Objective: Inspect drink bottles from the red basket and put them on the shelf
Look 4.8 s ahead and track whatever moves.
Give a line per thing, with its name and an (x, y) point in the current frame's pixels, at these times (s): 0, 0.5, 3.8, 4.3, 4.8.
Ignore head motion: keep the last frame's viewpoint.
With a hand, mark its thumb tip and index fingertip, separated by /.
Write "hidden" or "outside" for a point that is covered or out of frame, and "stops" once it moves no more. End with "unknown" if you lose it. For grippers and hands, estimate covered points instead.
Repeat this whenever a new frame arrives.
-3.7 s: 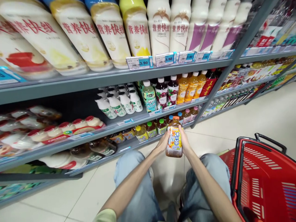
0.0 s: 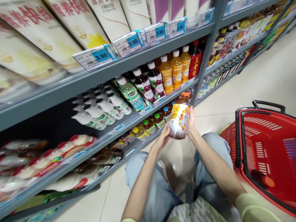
iced tea bottle with orange cap: (180, 118) (175, 120) (178, 127) stops
left hand: (171, 129)/(175, 122) (177, 130)/(176, 123) (172, 129)/(171, 121) (170, 129)/(171, 122) (170, 125)/(168, 120)
right hand: (189, 106)/(176, 109) (173, 114)/(177, 106) unknown

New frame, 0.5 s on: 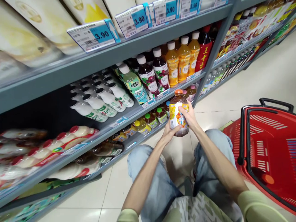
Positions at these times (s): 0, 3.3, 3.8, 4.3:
iced tea bottle with orange cap: (179, 115) (181, 122) stops
left hand: (181, 125)/(179, 118) (175, 123)/(174, 116) (173, 123)/(173, 117) (174, 119)/(171, 115)

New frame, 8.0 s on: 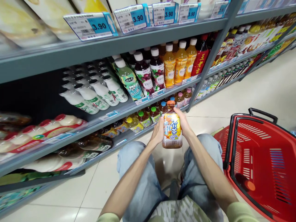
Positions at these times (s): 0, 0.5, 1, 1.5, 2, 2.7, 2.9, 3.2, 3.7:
iced tea bottle with orange cap: (172, 127) (172, 127) (171, 125) (175, 119) (175, 119) (178, 131) (178, 130) (178, 129) (176, 130)
right hand: (174, 107)/(173, 111) (174, 107)/(171, 111) (174, 109)/(172, 108) (181, 106)/(181, 104) (181, 108)/(180, 104) (185, 105)/(178, 112) (185, 103)/(179, 110) (185, 102)/(178, 107) (182, 103)/(175, 108)

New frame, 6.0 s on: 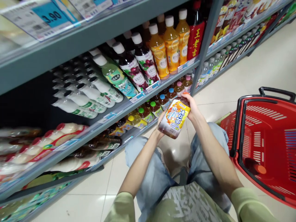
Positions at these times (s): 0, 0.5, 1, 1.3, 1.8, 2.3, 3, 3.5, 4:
iced tea bottle with orange cap: (175, 117) (172, 120) (156, 128) (146, 136) (123, 136) (128, 132) (127, 130) stops
left hand: (167, 109)/(176, 112) (175, 130)/(169, 109) (160, 138)/(152, 119) (148, 144)/(143, 131) (126, 139)/(117, 133) (131, 135)/(124, 130) (128, 135)/(121, 130) (142, 144)/(141, 140) (167, 137)/(167, 130)
right hand: (182, 95)/(184, 97) (163, 114)/(167, 110) (146, 135)/(150, 125) (156, 133)/(158, 128) (158, 132)/(159, 128) (164, 129)/(165, 124) (163, 131)/(165, 126) (165, 128)/(166, 123) (170, 128)/(171, 124)

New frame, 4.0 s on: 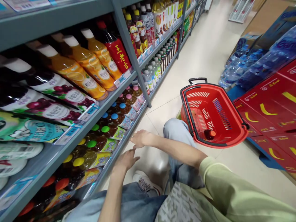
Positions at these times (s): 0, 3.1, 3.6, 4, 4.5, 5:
iced tea bottle with orange cap: (209, 134) hidden (153, 158) (139, 161) (122, 157) (127, 154)
left hand: (137, 158)/(135, 150) (140, 158)/(137, 141) (118, 184)/(143, 152) unknown

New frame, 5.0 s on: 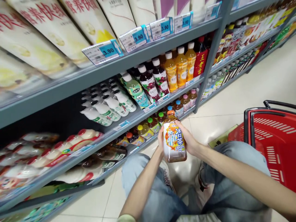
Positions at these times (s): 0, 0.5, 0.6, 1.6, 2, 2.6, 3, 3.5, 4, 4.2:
left hand: (164, 123)/(176, 124) (166, 124)/(175, 125) (169, 124)/(176, 126) (171, 124)/(174, 129) (171, 124)/(176, 129) (172, 124)/(175, 131) (171, 125)/(174, 132) (171, 124)/(174, 132) (177, 128)/(176, 126) (178, 128)/(176, 127)
right hand: (174, 121)/(173, 128) (177, 122)/(175, 126) (178, 122)/(175, 126) (179, 125)/(175, 130) stops

